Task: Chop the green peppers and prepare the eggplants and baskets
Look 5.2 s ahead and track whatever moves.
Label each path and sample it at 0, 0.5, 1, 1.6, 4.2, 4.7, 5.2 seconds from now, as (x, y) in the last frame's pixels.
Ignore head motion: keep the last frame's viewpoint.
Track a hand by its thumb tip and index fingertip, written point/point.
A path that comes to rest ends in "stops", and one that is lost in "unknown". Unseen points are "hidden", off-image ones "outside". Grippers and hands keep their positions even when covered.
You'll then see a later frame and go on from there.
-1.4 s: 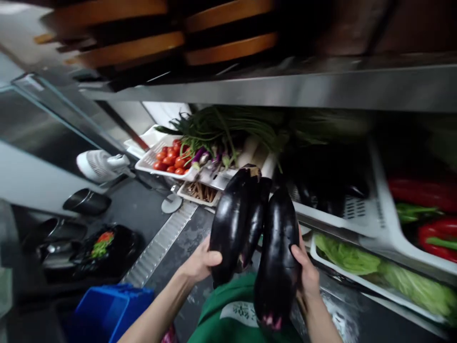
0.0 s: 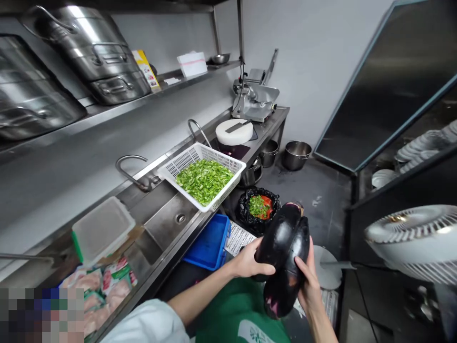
bunch of dark eggplants: (285, 256) (236, 131) hidden hidden hidden hidden hidden
left hand: (276, 274)/(277, 241) (236, 134)/(232, 133) (288, 161)/(285, 168) unknown
right hand: (295, 252)/(308, 236) (240, 123)/(244, 120) (273, 203)/(279, 209) outside unknown

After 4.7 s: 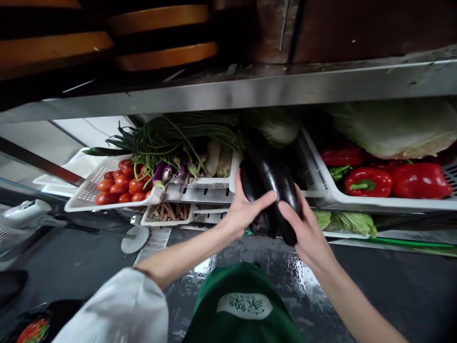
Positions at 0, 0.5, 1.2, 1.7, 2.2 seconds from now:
bunch of dark eggplants: (269, 191) (84, 278) outside outside hidden
right hand: (280, 199)/(285, 180) outside/(93, 287) outside outside unknown

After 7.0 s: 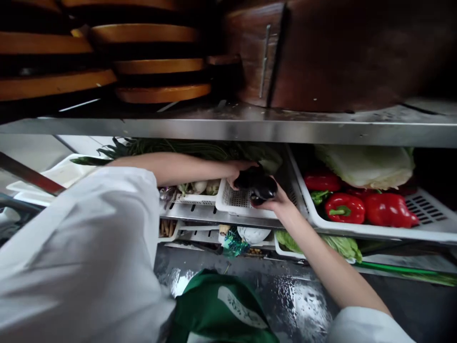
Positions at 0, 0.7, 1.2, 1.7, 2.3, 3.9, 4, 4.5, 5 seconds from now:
bunch of dark eggplants: (257, 184) (238, 227) outside hidden hidden hidden hidden hidden hidden
right hand: (262, 175)/(260, 180) (251, 221)/(257, 200) outside/(95, 307) unknown

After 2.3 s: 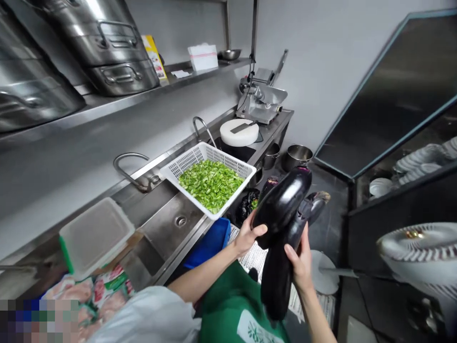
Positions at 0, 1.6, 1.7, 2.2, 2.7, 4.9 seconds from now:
left hand: (268, 227)/(268, 207) outside unknown
right hand: (285, 241)/(303, 217) outside outside outside unknown

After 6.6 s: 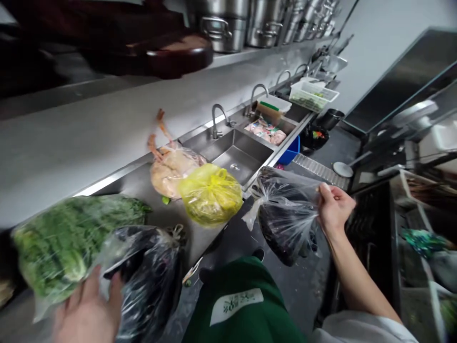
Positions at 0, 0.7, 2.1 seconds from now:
smaller knotted clear bag of eggplants: (287, 215) outside (398, 86)
left hand: (122, 269)/(119, 259) (348, 211)/(348, 200) (374, 112)/(372, 112)
right hand: (321, 181)/(319, 192) (400, 182)/(389, 193) (367, 118)/(364, 121)

